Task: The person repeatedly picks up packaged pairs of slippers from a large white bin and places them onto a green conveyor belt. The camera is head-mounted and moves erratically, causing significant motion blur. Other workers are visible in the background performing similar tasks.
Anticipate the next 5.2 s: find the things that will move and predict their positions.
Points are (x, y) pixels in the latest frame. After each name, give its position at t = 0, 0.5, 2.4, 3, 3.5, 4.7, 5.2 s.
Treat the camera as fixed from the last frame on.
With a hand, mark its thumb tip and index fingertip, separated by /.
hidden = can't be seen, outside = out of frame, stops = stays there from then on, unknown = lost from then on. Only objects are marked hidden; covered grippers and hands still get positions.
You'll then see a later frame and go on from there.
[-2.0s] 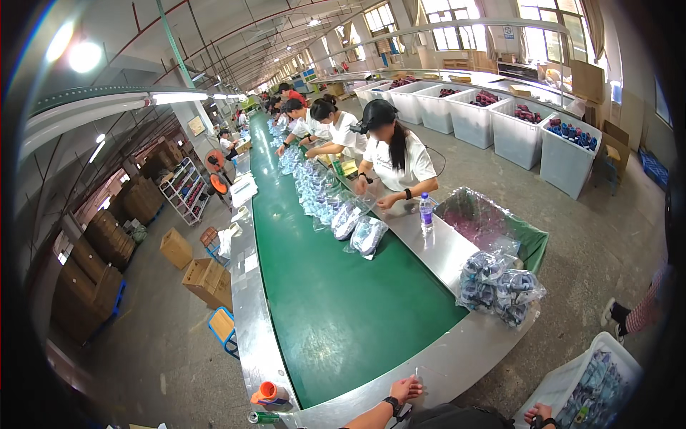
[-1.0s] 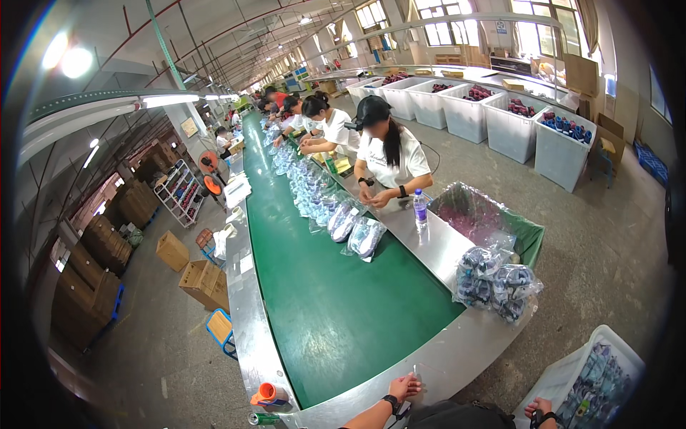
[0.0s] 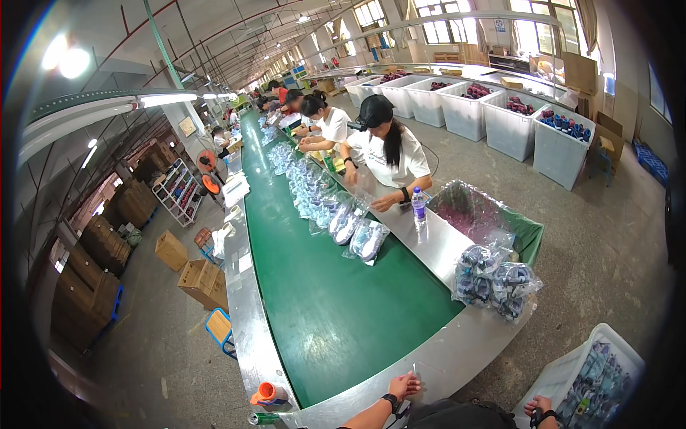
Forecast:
bagged pair of blue and purple shoes: (369, 240) (369, 240) (393, 257) (412, 285) (412, 341) (450, 356) (493, 384)
bagged pair of blue and purple shoes: (345, 223) (345, 223) (345, 223) (345, 223) (370, 246) (420, 346) (422, 350)
left hand: (411, 373)/(415, 378) (411, 372)/(415, 378) (389, 272)/(379, 265) (405, 300)/(392, 288) (356, 262)/(353, 243) (370, 365)/(373, 357) (413, 346)/(395, 333)
right hand: (537, 397)/(533, 402) (537, 398)/(534, 401) (551, 419)/(549, 421) (543, 418)/(542, 420) (524, 382)/(523, 385) (458, 371)/(465, 361) (503, 395)/(509, 389)

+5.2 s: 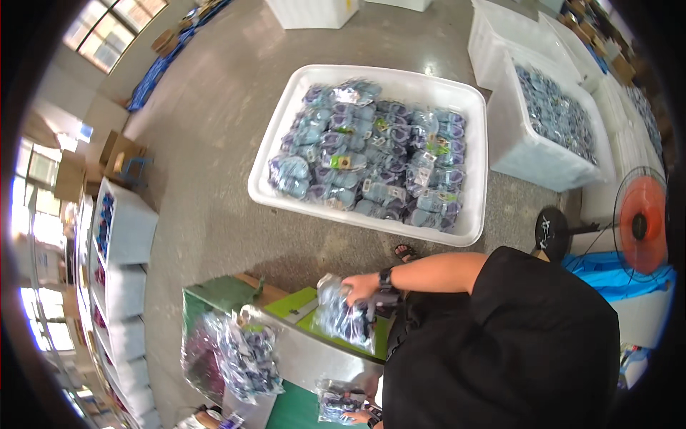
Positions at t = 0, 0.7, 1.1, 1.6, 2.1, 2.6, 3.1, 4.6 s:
bagged pair of blue and purple shoes: (344, 312) (408, 106) (408, 107) (408, 107) (408, 107) (404, 109) (394, 103) (394, 103)
bagged pair of blue and purple shoes: (342, 402) (338, 370) (348, 279) (385, 222) (390, 125) stops
left hand: (345, 396)/(343, 406) (332, 378)/(338, 369) (346, 311)/(325, 299) (376, 236)/(353, 227) (364, 376)/(362, 375) (382, 370)/(381, 374) (381, 376)/(381, 381) outside
right hand: (351, 305)/(343, 290) (408, 111)/(407, 120) (371, 188)/(371, 202) (400, 215)/(383, 197) (404, 131)/(404, 136) (419, 113)/(429, 111) (400, 107)/(404, 107) (369, 192)/(361, 184)

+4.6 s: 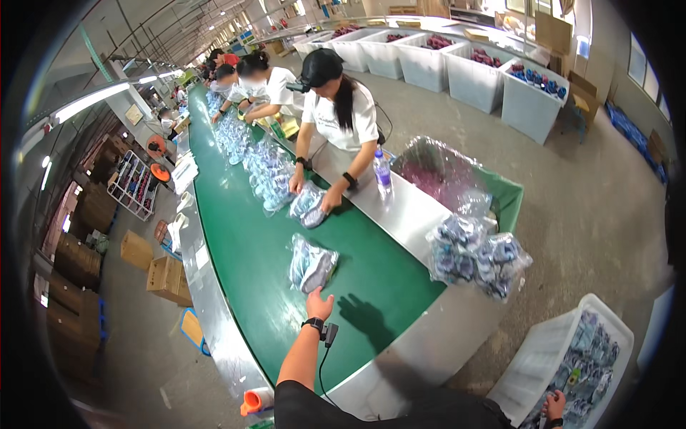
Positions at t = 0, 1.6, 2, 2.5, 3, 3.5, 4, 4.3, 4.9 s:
bagged pair of blue and purple shoes: (312, 264) (484, 365) (549, 408) (577, 412) stops
bagged pair of blue and purple shoes: (310, 204) (310, 204) (310, 204) (310, 204) (310, 204) (310, 204) (333, 220) (359, 256) (476, 340)
left hand: (331, 296)/(319, 287) (474, 342)/(481, 351) (486, 360)/(482, 362) (437, 360)/(429, 357) (403, 347)/(400, 346) (357, 259)/(346, 252) (361, 250)/(342, 236) (356, 267)/(365, 264) (436, 329)/(451, 335)
right hand: (549, 397)/(555, 391) (527, 378)/(517, 368) (544, 411)/(536, 412) (540, 399)/(530, 399) (539, 404)/(534, 407) (546, 409)/(544, 409) (543, 418)/(542, 418) (537, 407)/(537, 405) (514, 377)/(510, 368)

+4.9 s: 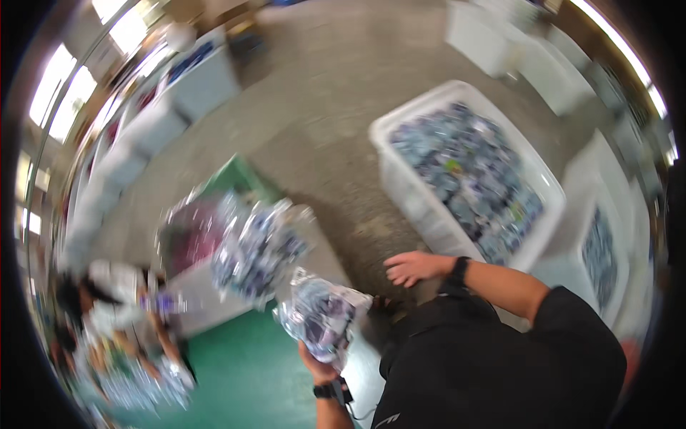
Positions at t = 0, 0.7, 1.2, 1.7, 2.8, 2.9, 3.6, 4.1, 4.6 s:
bagged pair of blue and purple shoes: (322, 314) (475, 222) (468, 208) stops
bagged pair of blue and purple shoes: (176, 379) (176, 379) (176, 379) (176, 379) (197, 383) (199, 385) (203, 378) (237, 391) (249, 367)
left hand: (298, 342)/(316, 323) (356, 291)/(359, 292) (342, 322)/(341, 322) (330, 344)/(327, 344) (225, 365)/(210, 373) (232, 363)/(222, 373) (219, 368)/(211, 375) (255, 404)/(253, 387) (261, 378)/(263, 367)
right hand: (397, 269)/(389, 263) (501, 218)/(495, 218) (462, 236)/(459, 242) (472, 219)/(471, 225) (451, 214)/(454, 211) (447, 220)/(450, 218) (454, 227)/(458, 227) (444, 222)/(443, 221) (432, 234)/(429, 233)

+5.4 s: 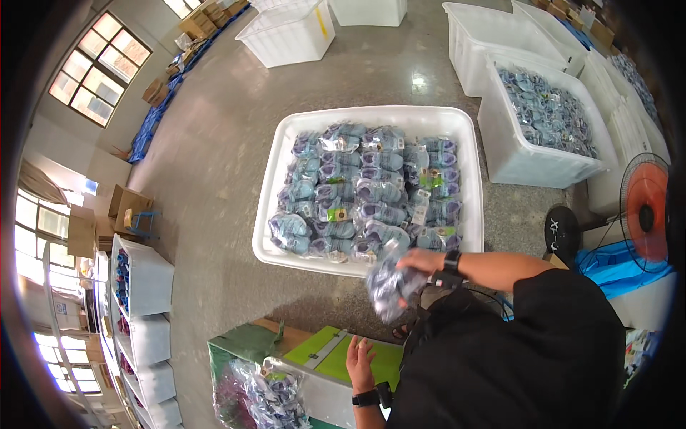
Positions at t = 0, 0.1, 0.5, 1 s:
bagged pair of blue and purple shoes: (393, 282) (412, 240) (432, 137) (429, 158)
left hand: (361, 346)/(356, 338) (363, 350)/(355, 343) (367, 387)/(362, 384) (379, 393)/(376, 391)
right hand: (399, 264)/(401, 268) (419, 219)/(416, 230) (447, 143)/(439, 150) (452, 149)/(445, 153)

